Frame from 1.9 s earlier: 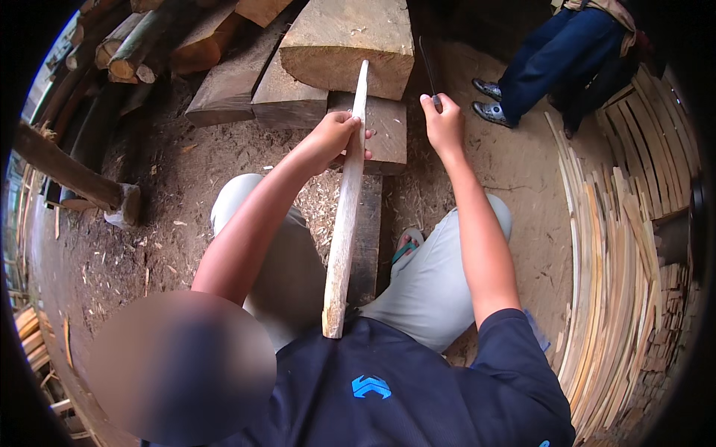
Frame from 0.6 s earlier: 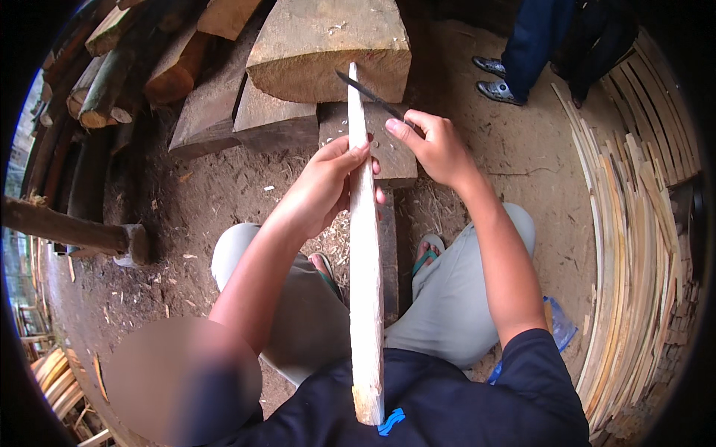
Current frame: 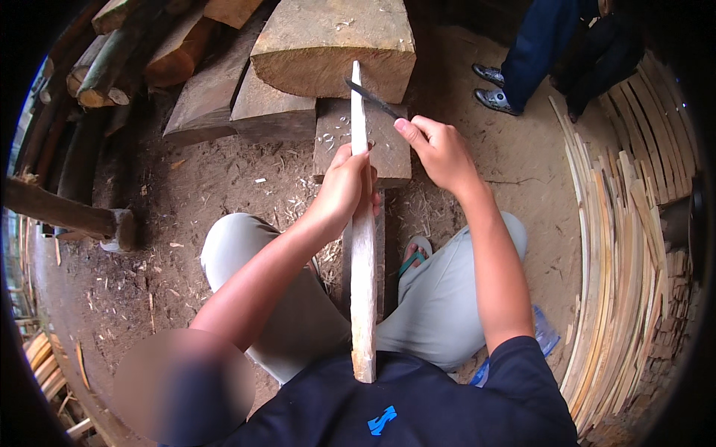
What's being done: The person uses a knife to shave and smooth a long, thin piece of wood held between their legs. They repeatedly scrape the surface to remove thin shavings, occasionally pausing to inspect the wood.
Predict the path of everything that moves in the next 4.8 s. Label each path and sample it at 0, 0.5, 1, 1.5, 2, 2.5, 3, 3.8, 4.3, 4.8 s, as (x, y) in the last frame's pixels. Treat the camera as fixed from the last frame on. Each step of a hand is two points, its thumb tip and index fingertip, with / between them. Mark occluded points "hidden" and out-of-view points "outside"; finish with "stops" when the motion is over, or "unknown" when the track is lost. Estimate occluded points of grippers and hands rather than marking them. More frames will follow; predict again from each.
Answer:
long tapered pale wooden stick: (362, 223) (359, 168) stops
knife with dark blade: (387, 108) (373, 123) (376, 133) (371, 130) (367, 120) (365, 116) (369, 121) (368, 120) (365, 104) (372, 106)
left hand: (365, 152)/(373, 150) (339, 122)/(344, 143) (344, 126)/(351, 151) (345, 118)/(351, 138) (341, 108)/(333, 133) (338, 105)/(329, 127) (344, 110)/(334, 133) (347, 109)/(347, 129) (347, 96)/(343, 116) (345, 95)/(354, 120)
right hand: (399, 123)/(413, 142) (389, 128)/(410, 142) (395, 135)/(418, 147) (393, 134)/(417, 148) (386, 131)/(409, 145) (387, 126)/(404, 139) (386, 125)/(409, 143) (390, 124)/(413, 144) (388, 112)/(409, 132) (391, 111)/(411, 132)

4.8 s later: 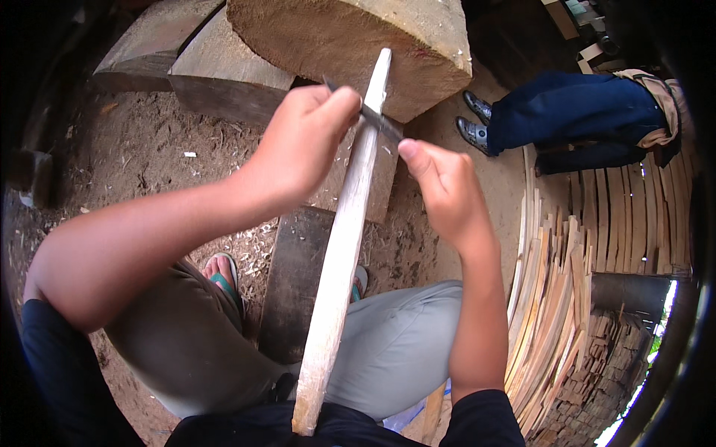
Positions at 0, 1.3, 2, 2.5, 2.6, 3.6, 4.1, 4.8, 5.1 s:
knife with dark blade: (380, 123) (373, 130) (375, 113) (376, 128) (378, 114) (364, 147) (362, 116) (353, 117) (349, 114)
left hand: (351, 94)/(347, 136) (350, 95)/(335, 127) (353, 84)/(336, 114) (353, 95)/(339, 126) (355, 83)/(338, 112) (340, 118)/(312, 162) (347, 84)/(317, 122) (344, 76)/(319, 105) (342, 74)/(318, 106)
right hand: (406, 142)/(413, 174) (400, 147)/(411, 179) (400, 131)/(411, 167) (405, 144)/(405, 176) (403, 132)/(407, 164) (385, 162)/(388, 191) (372, 142)/(376, 172) (367, 133)/(368, 169) (363, 132)/(356, 169)

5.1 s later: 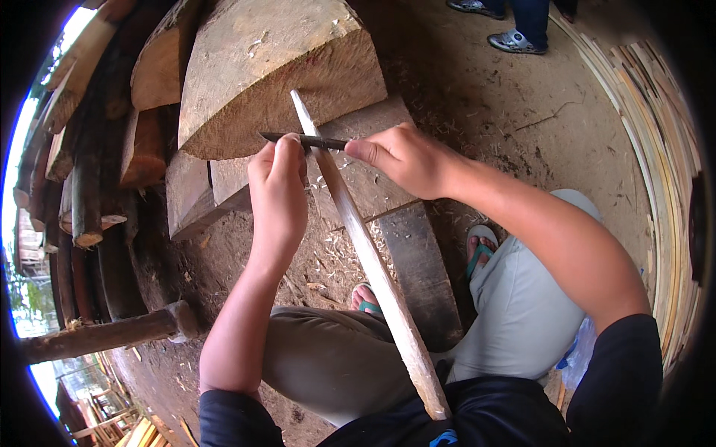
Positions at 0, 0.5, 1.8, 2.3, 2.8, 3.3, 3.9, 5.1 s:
knife with dark blade: (326, 143) (312, 120) (348, 163) (345, 155) (351, 159) (345, 153) (344, 148) (339, 135)
left hand: (289, 130)/(295, 163) (277, 113)/(288, 142) (313, 166)/(328, 198) (308, 157)/(324, 188) (312, 158)/(327, 189) (309, 153)/(323, 186) (303, 140)/(311, 173) (302, 131)/(315, 157)
right hand: (347, 145)/(382, 166) (333, 125)/(375, 148) (375, 156)/(427, 164) (372, 151)/(423, 160) (374, 151)/(424, 160) (373, 145)/(426, 155) (363, 135)/(419, 143) (358, 126)/(410, 140)

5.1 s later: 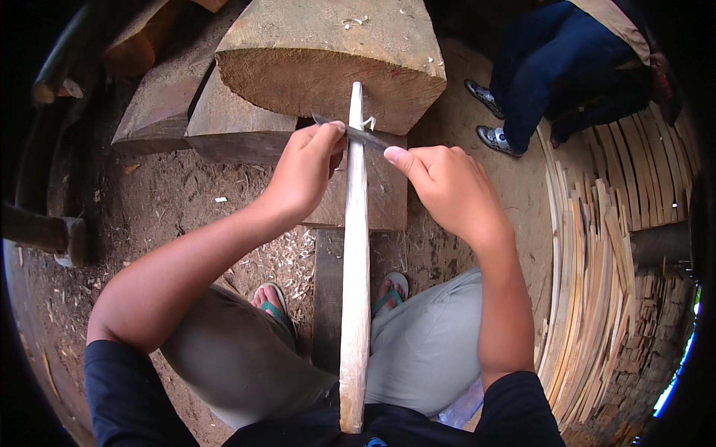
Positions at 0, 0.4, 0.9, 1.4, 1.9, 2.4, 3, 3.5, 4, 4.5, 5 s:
knife with dark blade: (370, 141) (368, 121) (370, 130) (368, 117) (369, 170) (363, 173) (360, 164) (358, 145) (356, 131) (361, 156) (365, 169)
left hand: (341, 117)/(337, 146) (341, 103)/(334, 131) (339, 105)/(345, 133) (340, 93)/(336, 119) (338, 151)/(331, 190) (330, 152)/(324, 189) (328, 137)/(315, 170) (324, 127)/(315, 158) (321, 112)/(314, 142) (326, 132)/(313, 164) (340, 148)/(328, 183)
right hand: (394, 145)/(417, 178) (394, 136)/(421, 166) (393, 137)/(412, 169) (392, 127)/(412, 162) (390, 181)/(425, 206) (387, 182)/(407, 205) (385, 172)/(402, 196) (382, 162)/(403, 190) (380, 153)/(392, 180) (384, 168)/(409, 201) (384, 177)/(401, 200)

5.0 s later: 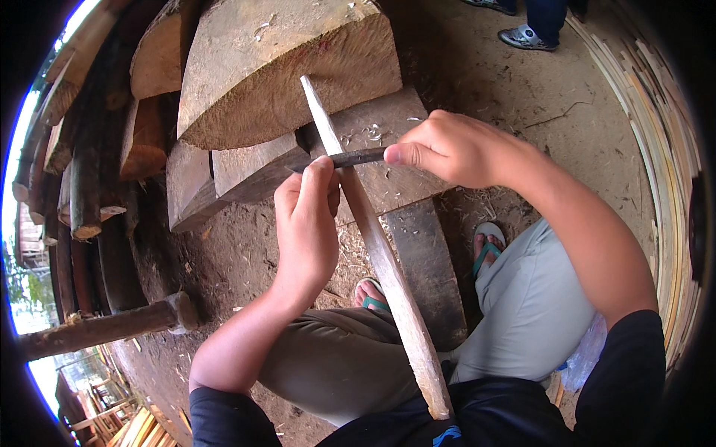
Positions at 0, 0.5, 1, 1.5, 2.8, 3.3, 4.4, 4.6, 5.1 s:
knife with dark blade: (362, 156) (349, 141) (334, 121) (334, 115) (377, 137) (368, 128) (349, 107) (342, 102) (347, 110)
left hand: (320, 153)/(330, 190) (304, 139)/(317, 176) (288, 119)/(304, 158) (290, 112)/(305, 143) (331, 140)/(356, 176) (331, 129)/(353, 154) (312, 106)/(331, 123) (306, 105)/(325, 124) (305, 105)/(324, 131)
right hand: (386, 153)/(429, 162) (372, 145)/(415, 157) (362, 127)/(409, 143) (356, 118)/(400, 138) (395, 130)/(439, 138) (389, 123)/(434, 132) (368, 105)/(419, 116) (366, 105)/(413, 118) (360, 100)/(412, 111)

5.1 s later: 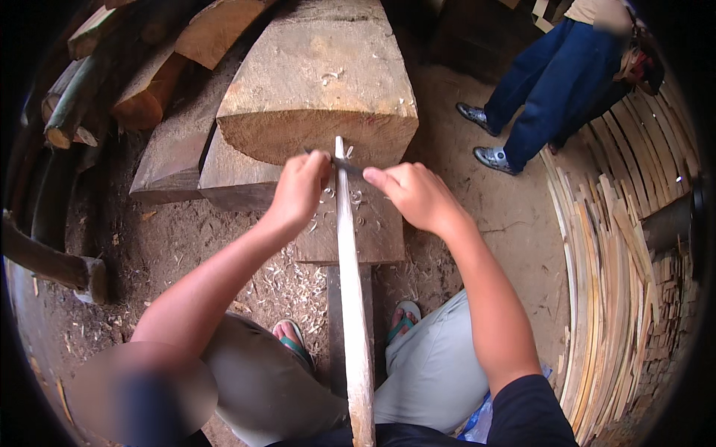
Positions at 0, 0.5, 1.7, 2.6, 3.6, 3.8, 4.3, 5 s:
long tapered pale wooden stick: (350, 284) (350, 284) (345, 291) (347, 302) (408, 279) (402, 281) (432, 277) (399, 361)
knife with dark blade: (351, 169) (348, 163) (364, 123) (369, 136) (454, 124) (448, 120) (481, 113) (424, 138)
left hand: (322, 150)/(326, 177) (317, 139)/(321, 159) (341, 159)/(334, 172) (350, 197)/(340, 204) (421, 261)/(414, 233) (420, 247)/(410, 217) (460, 262)/(446, 212) (435, 373)/(418, 302)
right hand: (367, 167)/(395, 190) (363, 163)/(388, 189) (380, 136)/(389, 168) (369, 159)/(382, 175) (424, 129)/(413, 141) (420, 128)/(403, 138) (470, 104)/(438, 114) (407, 150)/(381, 172)

